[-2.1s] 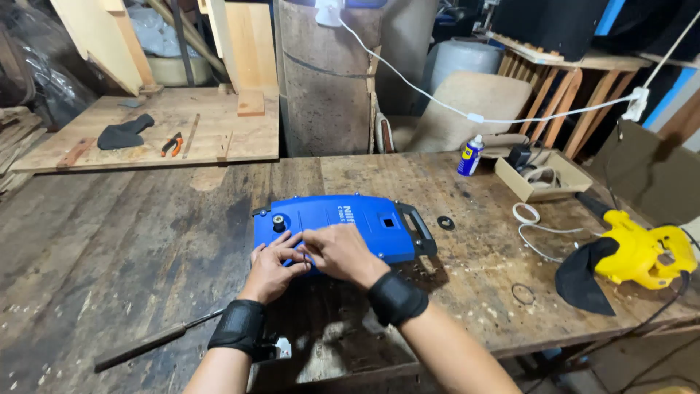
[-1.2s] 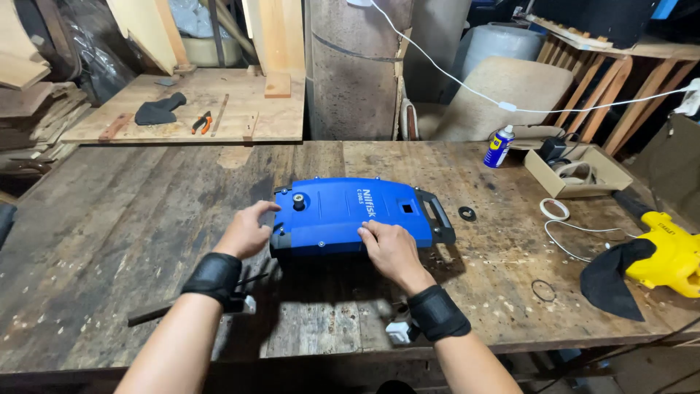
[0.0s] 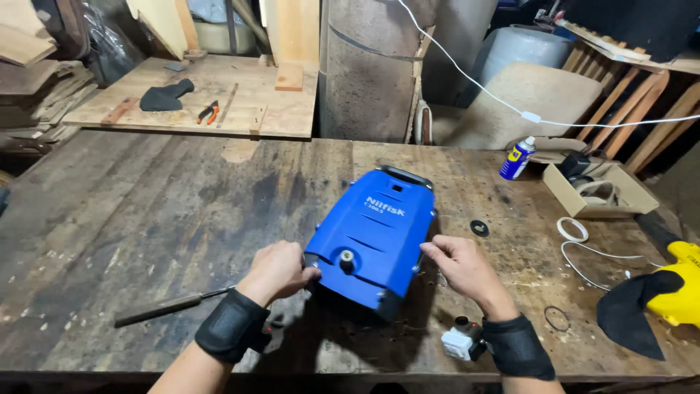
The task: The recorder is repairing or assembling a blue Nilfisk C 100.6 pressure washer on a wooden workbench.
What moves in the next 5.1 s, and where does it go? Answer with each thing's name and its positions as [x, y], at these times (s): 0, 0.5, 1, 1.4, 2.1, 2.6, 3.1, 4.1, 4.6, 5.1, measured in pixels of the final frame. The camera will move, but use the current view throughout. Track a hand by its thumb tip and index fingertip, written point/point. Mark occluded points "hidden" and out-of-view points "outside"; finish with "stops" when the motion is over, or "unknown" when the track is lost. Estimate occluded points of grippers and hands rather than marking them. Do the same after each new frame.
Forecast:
left hand: [317, 271]/[295, 266] [386, 277]/[388, 268] [402, 288]/[405, 283] [404, 290]/[406, 284] [410, 290]/[410, 277] [412, 290]/[408, 283] [412, 287]/[407, 282] [416, 289]/[414, 285] stops
right hand: [423, 247]/[433, 257] [418, 263]/[421, 270] [412, 270]/[423, 278] [411, 275]/[418, 280] [409, 266]/[411, 267] [408, 262]/[419, 265] [418, 263]/[411, 252] [435, 285]/[412, 275] [419, 264]/[412, 256] [413, 257]/[419, 263]

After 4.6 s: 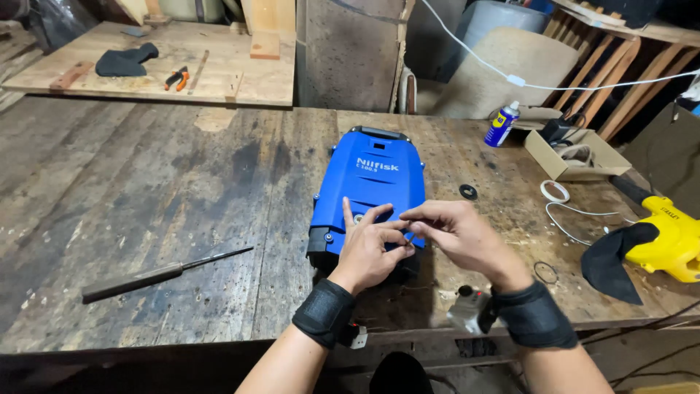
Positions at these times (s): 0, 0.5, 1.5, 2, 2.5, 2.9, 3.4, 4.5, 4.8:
right hand: [414, 224]/[406, 216] [407, 217]/[413, 224] [407, 224]/[401, 215] [404, 227]/[413, 231] [402, 224]/[405, 231] [415, 227]/[413, 219] [415, 228]/[410, 220] [415, 231]/[423, 227] [407, 224]/[421, 229]

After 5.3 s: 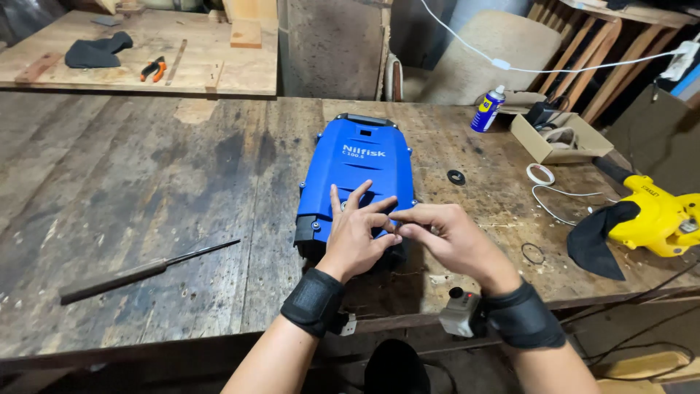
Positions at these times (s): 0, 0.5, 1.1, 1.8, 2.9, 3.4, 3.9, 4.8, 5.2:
blue Nilfisk pressure washer: [359, 184] [359, 182] [359, 184] [353, 188] [380, 205] [380, 202] [377, 209] stops
small metal hex key: [396, 228] [398, 225] [401, 217] [424, 263] hidden [466, 288] [441, 275] [434, 271] [432, 269]
left hand: [399, 239]/[394, 234] [399, 239]/[393, 235] [400, 248]/[397, 217] [307, 204]/[299, 174] [385, 263]/[378, 251] [431, 233]/[414, 194] [425, 241]/[417, 204] stops
right hand: [405, 229]/[395, 218] [402, 225]/[397, 222] [417, 206]/[414, 214] [425, 267]/[424, 266] [462, 268]/[462, 274] [492, 263]/[485, 271] [449, 261]/[454, 252] [426, 257]/[434, 246] [428, 258]/[431, 244]

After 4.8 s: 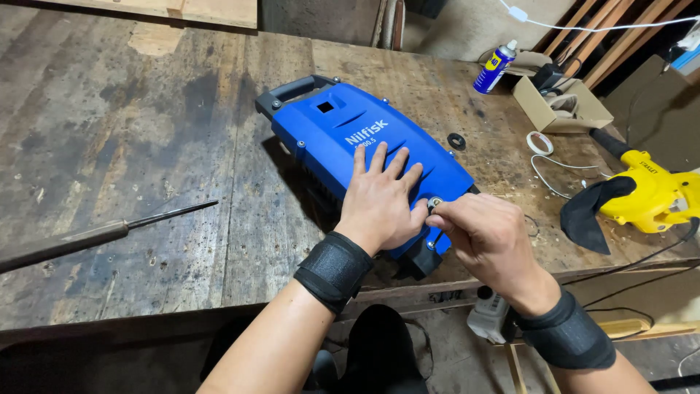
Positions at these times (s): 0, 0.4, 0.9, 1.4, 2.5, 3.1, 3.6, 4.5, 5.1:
small metal hex key: [436, 238] [435, 236] [429, 238] hidden [436, 233] [420, 230] [418, 244] [428, 234] [426, 230]
left hand: [425, 205]/[417, 164] [425, 205]/[416, 164] [422, 210]/[418, 168] [423, 208]/[419, 169] [428, 206]/[424, 157] [397, 203]/[396, 188] [395, 230]/[400, 149] [417, 208]/[397, 144] [441, 207]/[407, 186]
right hand: [429, 223]/[439, 211] [431, 223]/[436, 210] [440, 238]/[434, 231] [437, 236]/[436, 251] [443, 235]/[441, 229] [413, 236]/[422, 232] [422, 239]/[428, 236] [430, 243]/[418, 229] [436, 235]/[424, 235]

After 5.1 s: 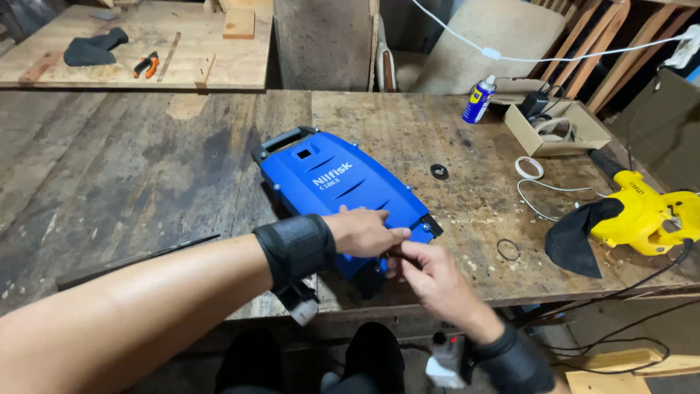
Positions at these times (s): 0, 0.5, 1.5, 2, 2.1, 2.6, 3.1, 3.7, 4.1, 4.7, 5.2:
small metal hex key: [389, 256] [385, 250] [387, 260] [389, 258] [388, 259] hidden hidden [410, 262] [405, 257] stops
left hand: [408, 235]/[385, 217] [408, 216]/[392, 221] [384, 275]/[381, 264] [385, 277]/[383, 266] [387, 279]/[384, 264] [393, 280]/[393, 249] [400, 274]/[394, 231] [408, 276]/[395, 231] [409, 278]/[398, 230] [408, 275]/[397, 232] [409, 280]/[403, 235]
right hand: [397, 260]/[389, 261] [408, 266]/[392, 254] [391, 257]/[406, 248] [390, 260]/[404, 254] [390, 259]/[402, 253] [396, 270]/[387, 263] [337, 365]/[317, 347] [400, 266]/[394, 245] [401, 260]/[401, 249] [409, 250]/[420, 274] [409, 249]/[422, 270]

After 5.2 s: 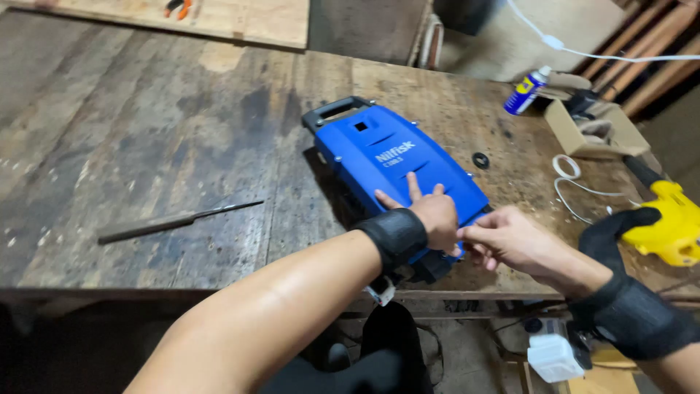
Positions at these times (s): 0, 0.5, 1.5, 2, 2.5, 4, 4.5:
left hand: [460, 261]/[454, 215] [447, 268]/[450, 233] [447, 270]/[448, 241] [447, 268]/[446, 235] [455, 260]/[453, 247] stops
right hand: [465, 230]/[473, 253] [477, 241]/[466, 231] [460, 244]/[482, 253] [472, 251]/[460, 244] [464, 252]/[463, 234] [483, 243]/[474, 227] [467, 244]/[471, 238]

